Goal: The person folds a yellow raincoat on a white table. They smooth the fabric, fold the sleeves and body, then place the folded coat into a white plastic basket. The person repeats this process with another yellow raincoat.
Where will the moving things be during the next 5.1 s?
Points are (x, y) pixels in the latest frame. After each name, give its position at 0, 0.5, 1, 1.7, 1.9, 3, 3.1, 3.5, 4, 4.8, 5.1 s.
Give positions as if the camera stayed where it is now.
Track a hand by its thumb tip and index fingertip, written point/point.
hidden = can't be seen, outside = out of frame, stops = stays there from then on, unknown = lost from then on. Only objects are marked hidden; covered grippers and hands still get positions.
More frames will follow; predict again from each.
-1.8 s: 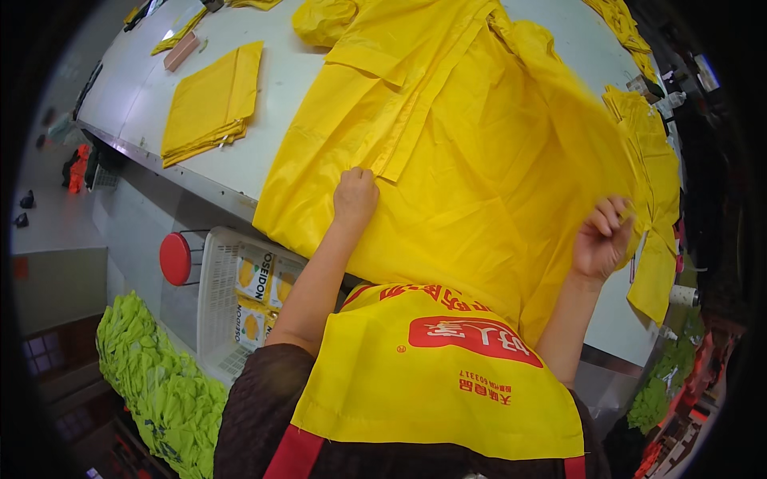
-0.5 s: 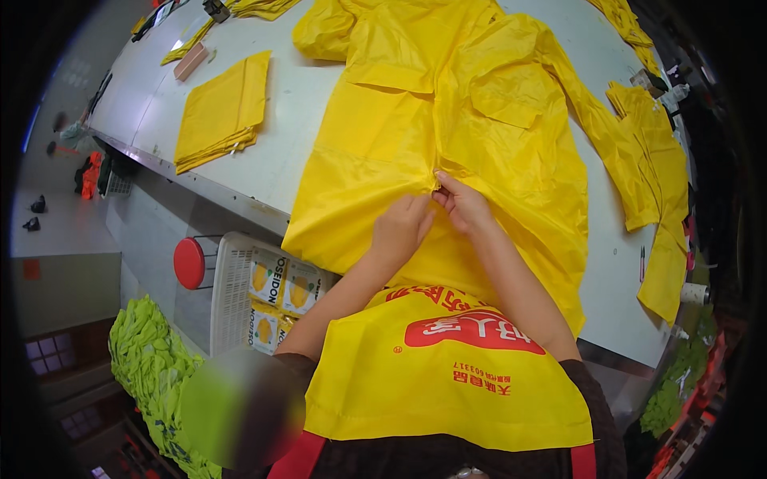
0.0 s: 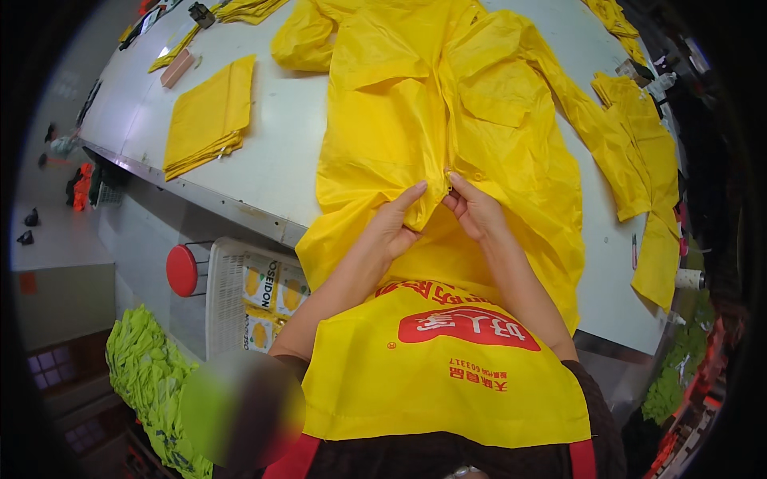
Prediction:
yellow raincoat: (443, 138) (455, 149) (457, 154) (455, 157) (451, 156) (432, 125) (420, 113) (408, 115) (413, 131) (464, 122) (456, 140)
left hand: (422, 183)/(425, 182) (445, 198)/(450, 200) (450, 203)/(455, 204) (445, 214)/(449, 215) (437, 212)/(440, 213) (398, 207)/(381, 196) (386, 179)/(378, 178) (322, 128)/(309, 122) (326, 139)/(311, 134) (277, 158)/(270, 152) (308, 163)/(296, 153)
right hand: (454, 173)/(446, 167) (467, 202)/(462, 202) (467, 215)/(464, 212) (459, 218)/(454, 223) (436, 249)/(448, 233) (616, 180)/(617, 159) (609, 182)/(606, 160) (598, 283)/(598, 275) (583, 121)/(579, 123) (640, 136)/(647, 120) (602, 133)/(606, 118)

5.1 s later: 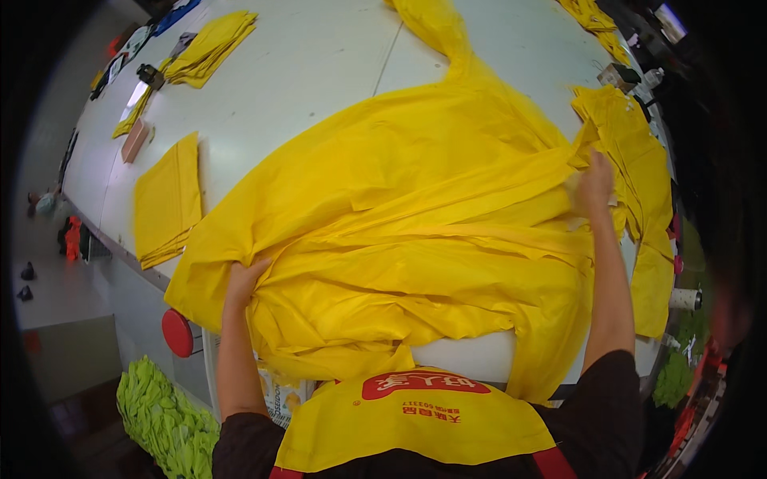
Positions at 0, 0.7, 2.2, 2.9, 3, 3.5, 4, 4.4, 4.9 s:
yellow raincoat: (413, 222) (359, 242) (415, 216) (422, 219) (421, 219) (412, 222) (407, 226) (372, 220) (362, 222)
left hand: (265, 262)/(254, 246) (255, 264)/(246, 232) (484, 209)/(470, 201) (484, 212)/(479, 207) (480, 215)/(474, 210) (474, 214)/(466, 206) (392, 228)/(382, 217) (414, 228)/(411, 218) (414, 221)/(414, 219)
right hand: (586, 170)/(589, 151) (369, 261)/(377, 250) (551, 195)/(549, 188) (554, 193)/(554, 189) (554, 194)/(555, 190) (552, 184)/(554, 182) (489, 208)/(487, 197) (489, 207)/(487, 200) (496, 206)/(496, 200)

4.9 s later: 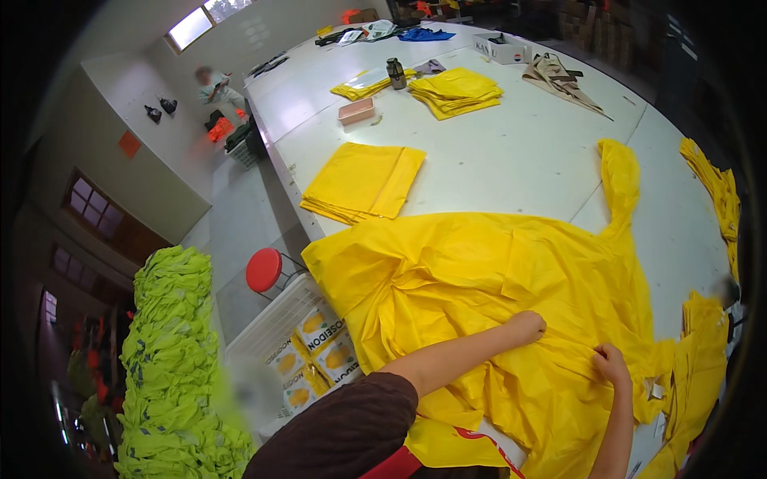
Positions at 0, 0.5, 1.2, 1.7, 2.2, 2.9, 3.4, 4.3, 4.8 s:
yellow raincoat: (503, 311) (502, 309) (504, 312) (500, 307) (510, 324) (493, 322) (484, 321) (481, 319) (473, 319)
left hand: (540, 334)/(539, 333) (536, 328)/(536, 326) (535, 329)/(537, 325) (532, 336)/(531, 318) (540, 337)/(535, 326) (400, 284)/(400, 279) (396, 289)/(392, 295) (400, 300)/(399, 294) (394, 289)/(397, 282)
right hand: (595, 358)/(597, 354) (595, 361)/(597, 359) (593, 361)/(598, 360) (594, 359)/(601, 359) (582, 341)/(582, 339) (540, 339)/(544, 335) (468, 311)/(469, 310) (479, 315)/(482, 311) (415, 296)/(417, 288)

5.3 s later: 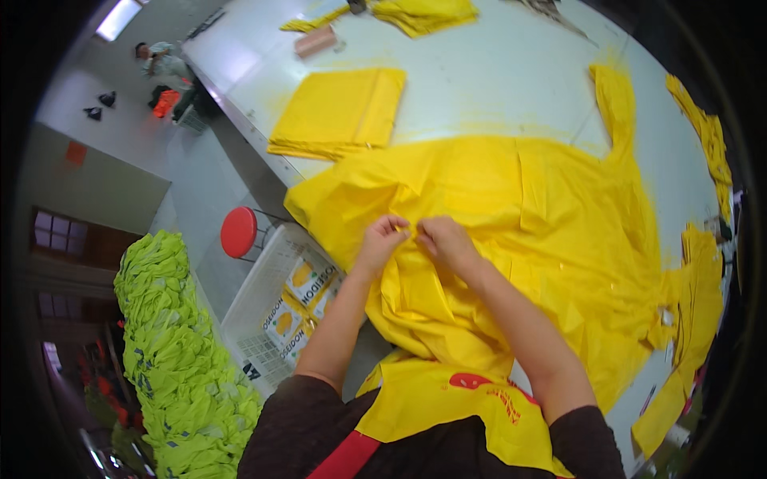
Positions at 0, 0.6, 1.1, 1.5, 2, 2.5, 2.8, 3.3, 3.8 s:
yellow raincoat: (497, 245) (512, 242) (496, 246) (537, 269) (561, 293) (432, 366) (286, 429) outside (605, 334)
left hand: (407, 232)/(406, 225) (423, 246)/(419, 228) (387, 226)/(384, 220) (511, 270)/(507, 259) (547, 367)/(553, 353) (171, 365)/(167, 332) (91, 374)/(86, 355) unknown
right hand: (420, 239)/(425, 233) (426, 241)/(428, 240) (569, 309)/(580, 295) (613, 374)/(620, 371) (588, 406)/(585, 389) (573, 293)/(590, 274) (451, 455)/(430, 429) outside (626, 453)/(624, 435)

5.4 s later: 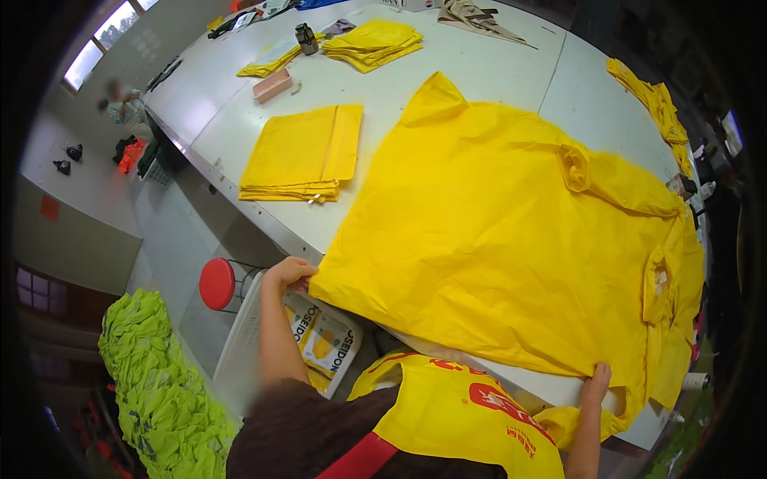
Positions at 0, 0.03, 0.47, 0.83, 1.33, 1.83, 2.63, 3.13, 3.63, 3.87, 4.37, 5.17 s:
yellow raincoat: (497, 245) (499, 246) (513, 248) (505, 251) (545, 266) (559, 244) (526, 270) (526, 266) (513, 252) (510, 241) (508, 244) (501, 253)
stack of flat yellow pouches: (302, 153) (302, 153) (305, 151) (280, 145) stops
left hand: (314, 260)/(312, 263) (315, 265)/(311, 268) (345, 185)/(329, 170) (304, 177)/(283, 161) (316, 262)/(311, 263) (273, 89)/(285, 89) (293, 208)/(274, 207) (421, 286)/(413, 255) (403, 151)/(394, 145) (392, 103)/(380, 96) (398, 74)/(394, 78) (382, 51)/(375, 49)
right hand: (594, 378)/(597, 367) (594, 379)/(597, 368) (591, 378)/(597, 369) (585, 382)/(592, 372) (614, 414)/(636, 411) (641, 410)/(656, 400) (587, 420)/(600, 403) (673, 349)/(677, 342) (642, 266)/(651, 249) (638, 245)/(645, 219) (677, 255)/(682, 248) (694, 212)/(695, 209)

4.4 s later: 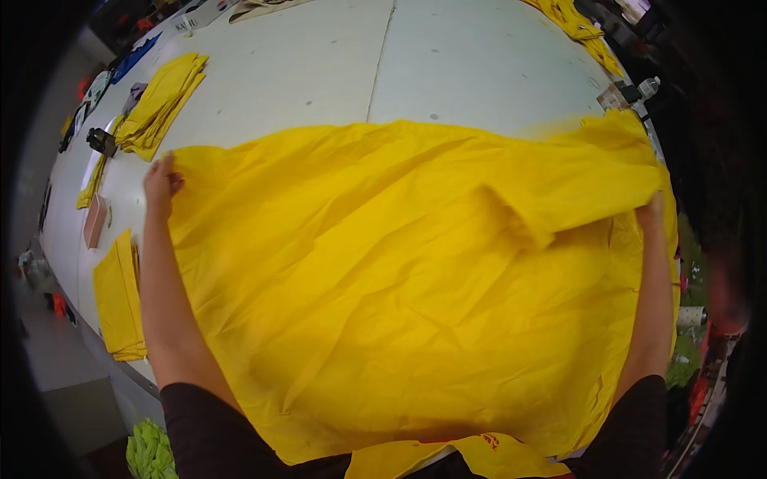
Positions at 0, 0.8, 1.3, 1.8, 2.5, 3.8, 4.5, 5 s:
yellow raincoat: (401, 281) (400, 284) (432, 284) (443, 283) (443, 283) (455, 281) (413, 270) (435, 269)
left hand: (162, 156)/(163, 162) (128, 148)/(126, 145) (323, 262)/(301, 229) (316, 257)/(294, 225) (263, 346)/(233, 329) (527, 449)/(554, 429) (272, 399)/(248, 386) (476, 342)/(457, 306)
right hand: (637, 190)/(640, 178) (653, 136)/(650, 128) (589, 240)/(603, 222) (625, 210)/(637, 198) (595, 355)/(618, 346) (597, 446)/(600, 441) (558, 424)/(564, 411) (556, 430)/(562, 416)

